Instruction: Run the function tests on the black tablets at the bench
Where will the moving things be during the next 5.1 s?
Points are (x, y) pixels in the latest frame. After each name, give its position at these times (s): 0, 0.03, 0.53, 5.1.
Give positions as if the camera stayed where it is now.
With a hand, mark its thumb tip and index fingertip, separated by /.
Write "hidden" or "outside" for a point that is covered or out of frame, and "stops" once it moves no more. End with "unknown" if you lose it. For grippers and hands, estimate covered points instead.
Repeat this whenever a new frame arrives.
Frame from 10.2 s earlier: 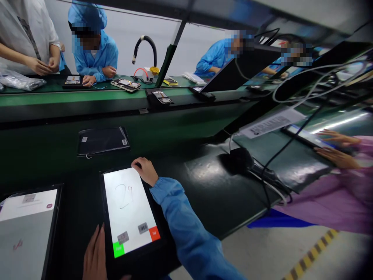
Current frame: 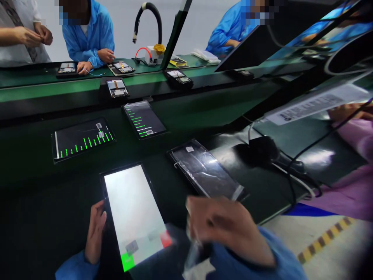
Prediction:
black tablet: (136, 215) (136, 216) (136, 216) (137, 187)
clear screen film marked 29: (160, 255) (156, 248) (136, 216) (137, 186)
right hand: (194, 232)/(196, 237) (179, 206)/(182, 214) (148, 185)/(145, 176) (155, 187)/(153, 178)

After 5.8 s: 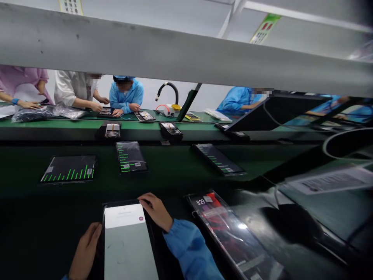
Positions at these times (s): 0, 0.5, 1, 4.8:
black tablet: (128, 245) (128, 251) (128, 250) (129, 263)
left hand: (101, 225)/(104, 226) (98, 223)/(103, 227) (98, 224)/(102, 225) outside/(127, 235)
right hand: (141, 201)/(137, 202) (140, 211)/(139, 215) (153, 228)/(140, 218) unknown

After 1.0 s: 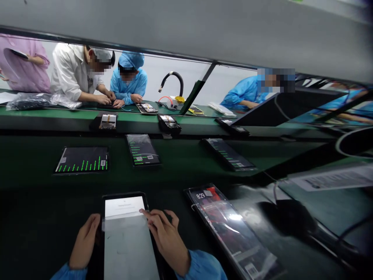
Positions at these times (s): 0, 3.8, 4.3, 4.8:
black tablet: (128, 240) (130, 252) stops
clear screen film marked 29: (128, 240) hidden hidden outside
left hand: (98, 215)/(103, 216) (140, 272)/(128, 226) (143, 275)/(130, 227) (102, 234)/(91, 215)

